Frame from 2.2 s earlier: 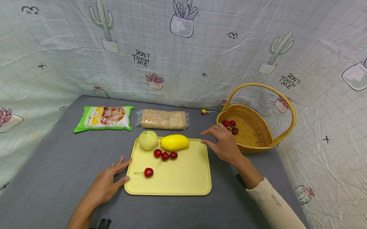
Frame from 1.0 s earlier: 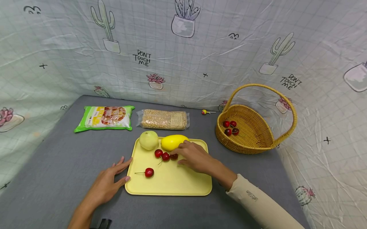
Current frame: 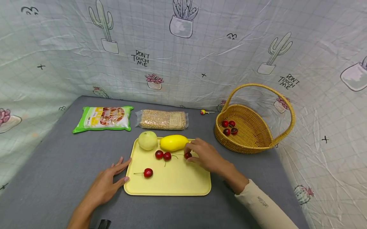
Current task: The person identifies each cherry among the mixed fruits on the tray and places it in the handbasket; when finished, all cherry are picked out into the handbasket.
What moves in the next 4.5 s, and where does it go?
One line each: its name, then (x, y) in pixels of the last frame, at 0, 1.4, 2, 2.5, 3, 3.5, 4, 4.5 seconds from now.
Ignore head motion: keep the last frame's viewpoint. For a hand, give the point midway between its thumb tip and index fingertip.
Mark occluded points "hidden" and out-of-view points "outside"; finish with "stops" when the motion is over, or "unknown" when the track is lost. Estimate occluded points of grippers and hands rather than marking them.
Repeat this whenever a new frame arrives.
red cherry: (188, 155) (220, 128) (235, 125) (242, 125) (243, 127) (242, 129) stops
right hand: (185, 159) (219, 129) (232, 125) (240, 124) (243, 126) (243, 128) (244, 123) (238, 119)

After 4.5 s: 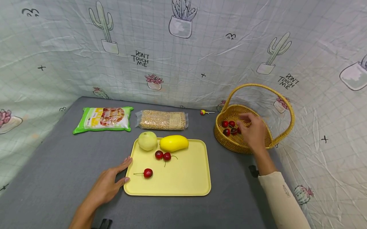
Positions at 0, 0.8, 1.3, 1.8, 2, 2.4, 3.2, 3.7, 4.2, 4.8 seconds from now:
red cherry: (148, 173) (148, 173) (148, 173) (148, 173) (148, 173) (148, 173) (152, 172) (160, 164) (174, 152) (193, 138)
right hand: (237, 119) (203, 131) (178, 146) (158, 162) (153, 168) (148, 175) (149, 176) (157, 168) (170, 156) (190, 141)

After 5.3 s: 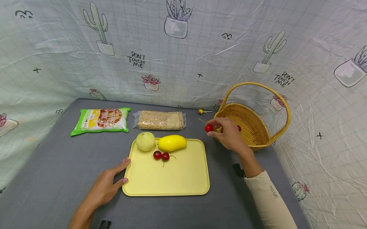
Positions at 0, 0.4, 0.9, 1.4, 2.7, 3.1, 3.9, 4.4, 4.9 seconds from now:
red cherry: (209, 128) (221, 123) (232, 119) (237, 118) (235, 120) stops
right hand: (206, 130) (219, 124) (231, 119) (236, 118) (237, 116) (236, 110) (206, 121) (185, 138) (168, 154)

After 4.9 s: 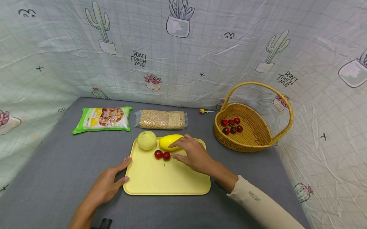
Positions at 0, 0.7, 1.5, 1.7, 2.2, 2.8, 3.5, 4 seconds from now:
red cherry: (166, 156) (167, 157) (174, 152) (178, 148) (193, 136) (216, 125) (237, 121) (243, 121)
right hand: (169, 153) (164, 161) (170, 155) (175, 151) (190, 138) (213, 126) (235, 120) (242, 119)

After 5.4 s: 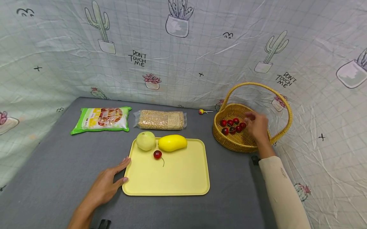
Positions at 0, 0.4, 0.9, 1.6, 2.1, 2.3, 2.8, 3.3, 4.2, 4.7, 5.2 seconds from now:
red cherry: (157, 155) (157, 155) (157, 155) (157, 155) (157, 155) (157, 155) (158, 154) (160, 159) (176, 150) (197, 137) (217, 129)
right hand: (244, 116) (238, 113) (217, 120) (185, 133) (165, 148) (160, 152) (155, 158) (157, 162) (173, 152) (195, 139) (216, 130)

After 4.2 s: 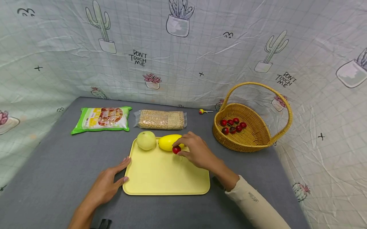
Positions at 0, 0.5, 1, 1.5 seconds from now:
red cherry: (177, 149) (197, 136) (217, 129) (234, 125)
right hand: (174, 152) (195, 138) (216, 130) (232, 124)

